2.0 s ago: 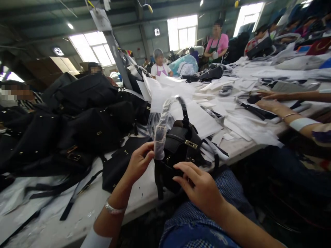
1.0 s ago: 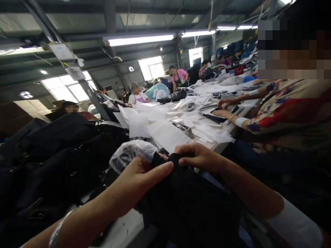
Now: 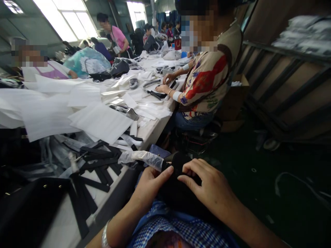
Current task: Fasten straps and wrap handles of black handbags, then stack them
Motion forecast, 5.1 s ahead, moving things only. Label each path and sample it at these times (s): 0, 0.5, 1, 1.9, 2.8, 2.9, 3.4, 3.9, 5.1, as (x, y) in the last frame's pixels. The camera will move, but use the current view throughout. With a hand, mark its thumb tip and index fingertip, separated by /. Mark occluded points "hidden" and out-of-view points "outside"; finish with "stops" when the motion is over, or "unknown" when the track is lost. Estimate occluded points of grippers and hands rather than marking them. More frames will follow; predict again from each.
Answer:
black handbag with plastic-wrapped handle: (184, 186) (183, 189) (184, 191) hidden (181, 161) (194, 175) (186, 177) (188, 178) (191, 181)
flat pale stick: hidden hidden hidden hidden (132, 119) (156, 133) (193, 174) (191, 182) hidden
small metal punch: hidden hidden hidden hidden (124, 144) (139, 154) (169, 173) (168, 177) hidden
left hand: (174, 167)/(179, 168) (153, 177)/(161, 173) (143, 187)/(146, 183) unknown
right hand: (181, 175)/(184, 175) (163, 182)/(163, 179) (149, 187)/(152, 187) unknown

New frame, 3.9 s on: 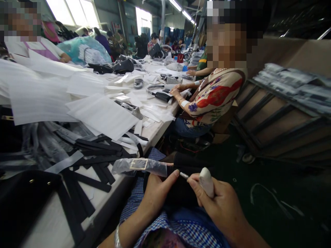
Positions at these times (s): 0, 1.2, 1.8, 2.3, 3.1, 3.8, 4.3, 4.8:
black handbag with plastic-wrapped handle: (186, 183) (189, 186) (137, 77) (105, 70) stops
flat pale stick: (206, 183) hidden hidden hidden (111, 136) stops
small metal punch: (185, 176) hidden hidden hidden (103, 130) stops
left hand: (179, 169)/(178, 166) (170, 168)/(170, 162) outside/(130, 37) (26, 116)/(28, 109) outside unknown

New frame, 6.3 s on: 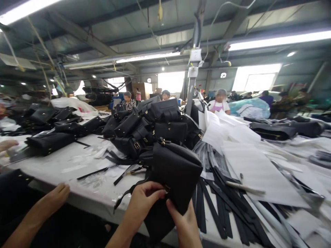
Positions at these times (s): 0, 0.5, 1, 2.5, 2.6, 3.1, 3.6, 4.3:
black handbag with gold clasp: (173, 186) (213, 205) (220, 195) (211, 195) (211, 195) (209, 196) (209, 204) (222, 222)
left hand: (165, 191)/(165, 190) (202, 209)/(202, 209) (207, 203)/(207, 198) (198, 206)/(201, 202) (198, 208)/(200, 201) (197, 208)/(200, 205) (179, 187)/(179, 193) (201, 199)/(205, 203)
right hand: (169, 197)/(177, 184) (203, 219)/(205, 206) (210, 219)/(215, 202) (200, 222)/(215, 205) (200, 222)/(215, 204) (197, 225)/(213, 206) (214, 222)/(212, 206) (225, 237)/(221, 226)

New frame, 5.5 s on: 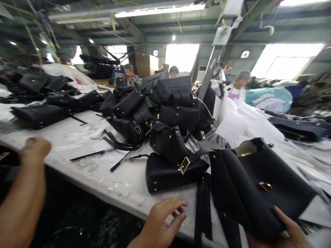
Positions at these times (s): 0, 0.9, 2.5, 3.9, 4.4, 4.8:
black handbag with gold clasp: (256, 189) (195, 148) stops
black handbag with gold clasp: (170, 145) (168, 146) (135, 118) (137, 123) stops
black handbag with gold clasp and studs: (175, 172) (175, 172) (175, 172) (185, 175) (162, 181) (187, 188)
left hand: (181, 213)/(186, 204) (182, 144)/(180, 132) (146, 129)/(143, 129) (163, 172)/(144, 143) (147, 166)/(141, 150) unknown
right hand: (275, 205)/(263, 195) (220, 192)/(226, 174) (211, 208)/(206, 194) (232, 204)/(242, 174) (193, 194)/(196, 181) (231, 200)/(230, 189)

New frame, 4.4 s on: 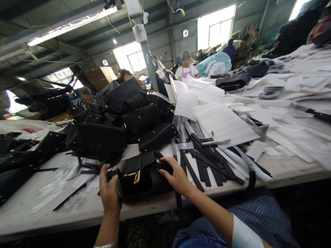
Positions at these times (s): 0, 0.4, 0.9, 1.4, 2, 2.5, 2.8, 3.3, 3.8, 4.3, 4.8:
black handbag with gold clasp and studs: (142, 176) (165, 169) (161, 168) stops
black leather strap: hidden hidden (204, 158) (210, 151) (222, 166) (204, 159) (200, 153) (203, 155) stops
clear plastic sleeve: hidden hidden hidden hidden hidden hidden hidden hidden (190, 128) (188, 123) (200, 142)
right hand: (162, 172)/(160, 162) (188, 159)/(187, 152) (211, 163)/(205, 160) (212, 152)/(210, 152) (234, 170)/(229, 170) (189, 140)/(188, 137) (187, 134)/(190, 132) (191, 132)/(194, 130) (192, 131)/(194, 129) (189, 125)/(191, 124) (218, 159)/(207, 149)

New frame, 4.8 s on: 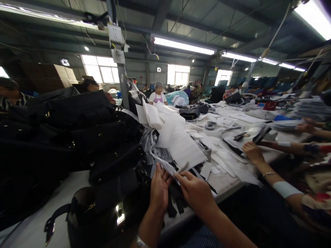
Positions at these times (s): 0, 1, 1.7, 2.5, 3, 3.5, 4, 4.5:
black leather strap: (168, 178) (200, 224) (206, 242) (197, 225) (203, 211) outside outside (185, 227)
clear plastic sleeve: (165, 165) (195, 235) outside (186, 241) (199, 240) outside outside outside
left hand: (160, 165)/(165, 163) (197, 242)/outside outside (195, 227)/(197, 244) (207, 217)/(211, 220) outside outside/(203, 245) (177, 242)/(179, 245)
right hand: (180, 183)/(172, 173) (210, 193)/(204, 193) (241, 207)/(229, 205) (210, 238)/(198, 221) (191, 247)/outside (256, 232)/(244, 224) outside (203, 208)/(193, 208)

